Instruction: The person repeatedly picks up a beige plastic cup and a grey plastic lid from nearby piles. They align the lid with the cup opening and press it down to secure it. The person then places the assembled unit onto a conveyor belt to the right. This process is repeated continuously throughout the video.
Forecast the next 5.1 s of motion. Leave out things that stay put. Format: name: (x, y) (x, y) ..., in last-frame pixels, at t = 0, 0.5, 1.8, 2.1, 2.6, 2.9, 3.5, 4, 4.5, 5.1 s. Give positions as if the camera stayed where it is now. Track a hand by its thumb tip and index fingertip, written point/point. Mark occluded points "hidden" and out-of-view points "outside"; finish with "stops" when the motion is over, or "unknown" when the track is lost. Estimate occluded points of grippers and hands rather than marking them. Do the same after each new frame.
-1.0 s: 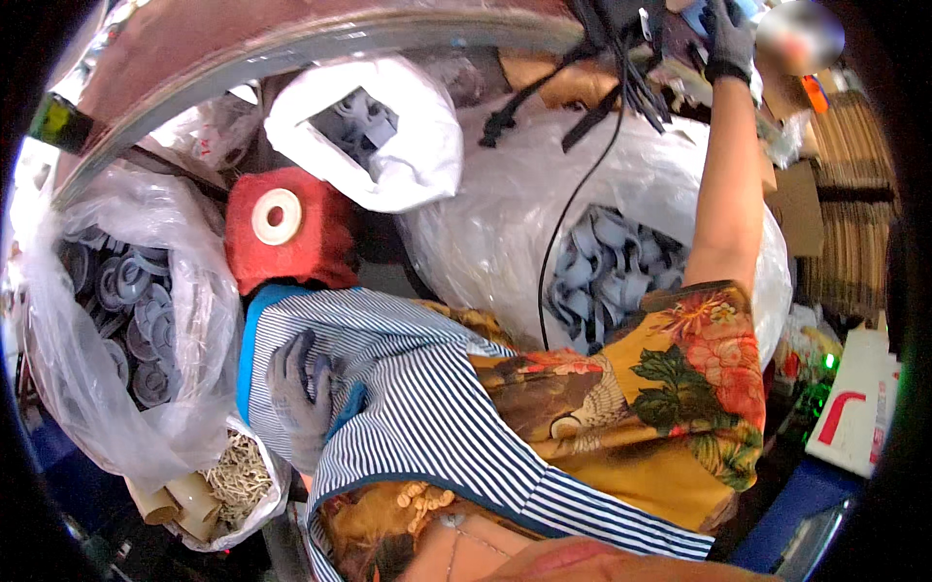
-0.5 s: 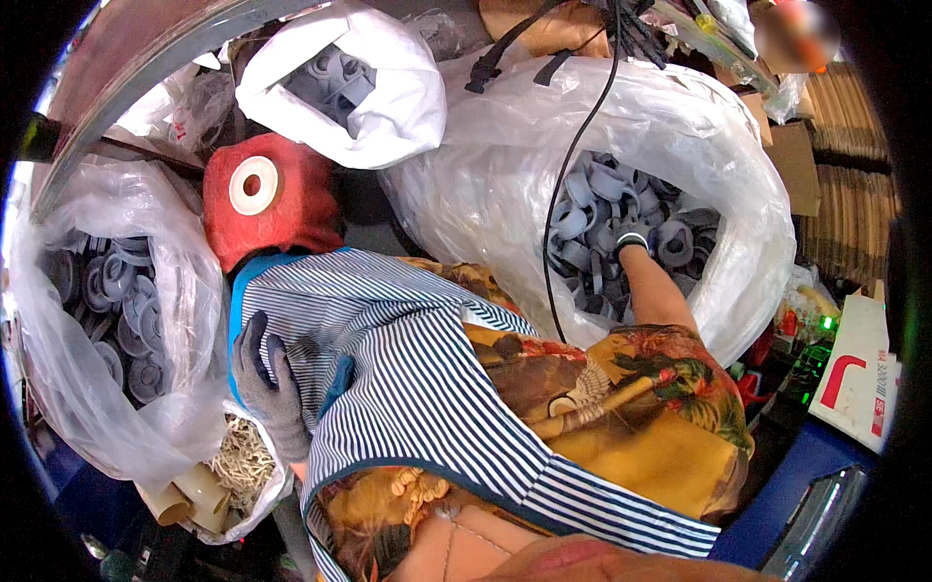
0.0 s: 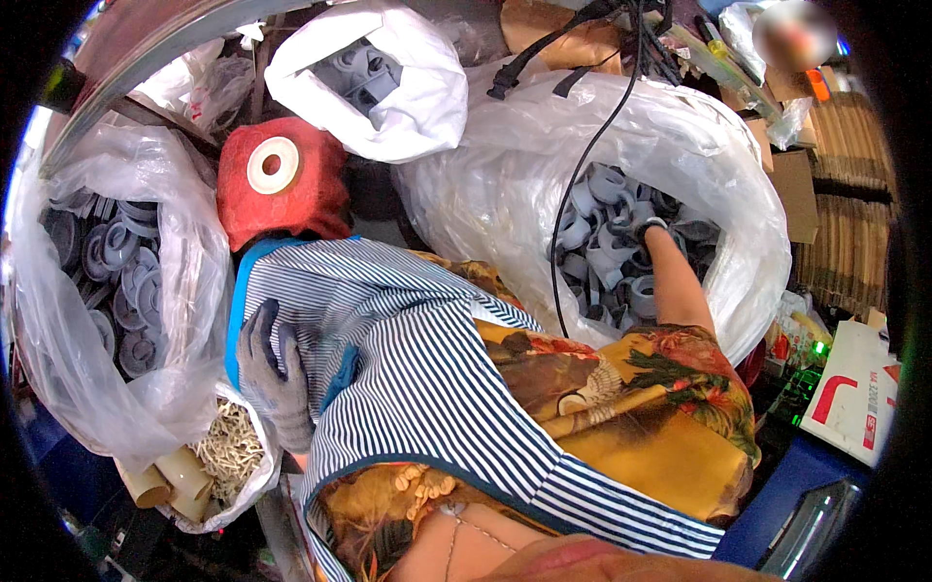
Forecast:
beige plastic cup body: hidden hidden hidden hidden hidden hidden hidden (276, 553) (242, 382) (233, 391)
grey plastic lid with handle: hidden hidden hidden hidden hidden hidden (387, 92) (263, 141) (176, 214) (176, 214)
beige plastic sprue: hidden hidden hidden hidden hidden hidden hidden (238, 533) (217, 370) (218, 401)
left hand: (284, 332)/(267, 308) (282, 317)/(268, 293) (255, 338)/(239, 314) (256, 341)/(237, 316) (259, 387)/(240, 370) (247, 429)/(231, 431) (326, 509)/(332, 523) (299, 565)/(292, 554) (268, 423)/(251, 407) (266, 392)/(231, 387)
right hand: (606, 224)/(617, 191) (681, 210)/(700, 198) (708, 235)/(716, 241) (517, 99)/(519, 76) (572, 164)/(598, 152) (527, 157)/(531, 140) (418, 56)/(425, 53) (297, 142)/(303, 117) (292, 405)/(187, 331) (298, 401)/(219, 353)

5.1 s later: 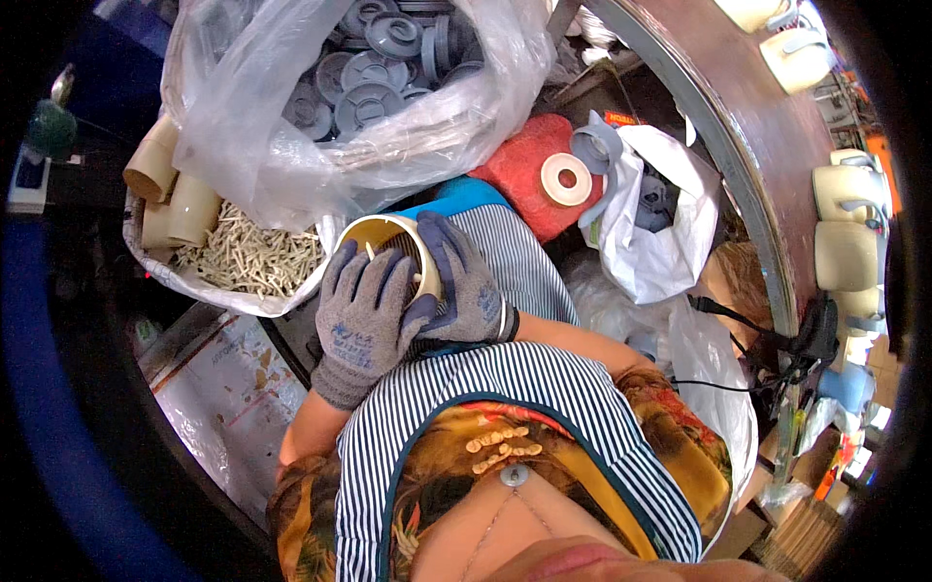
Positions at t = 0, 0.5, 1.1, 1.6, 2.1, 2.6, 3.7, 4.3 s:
beige plastic cup body: (387, 262) (391, 278) (421, 294) (428, 290) (434, 291) (435, 291) (442, 294) (427, 290)
grey plastic lid with handle: (597, 148) (597, 148) (598, 148) (588, 142) (451, 168) (424, 194) (424, 212) (408, 199)
left hand: (423, 302)/(403, 263) (222, 248)/(198, 237) (359, 234)/(394, 218) (393, 225)/(416, 213) (415, 250)/(412, 214) (394, 215)/(420, 206) (421, 251)/(420, 196) (384, 219)/(381, 190)
right hand: (406, 325)/(421, 230) (419, 332)/(422, 229) (605, 186)/(622, 168) (607, 167)/(620, 150) (508, 150)/(492, 159) (473, 175)/(465, 178) (476, 204)/(473, 187) (539, 192)/(553, 163)

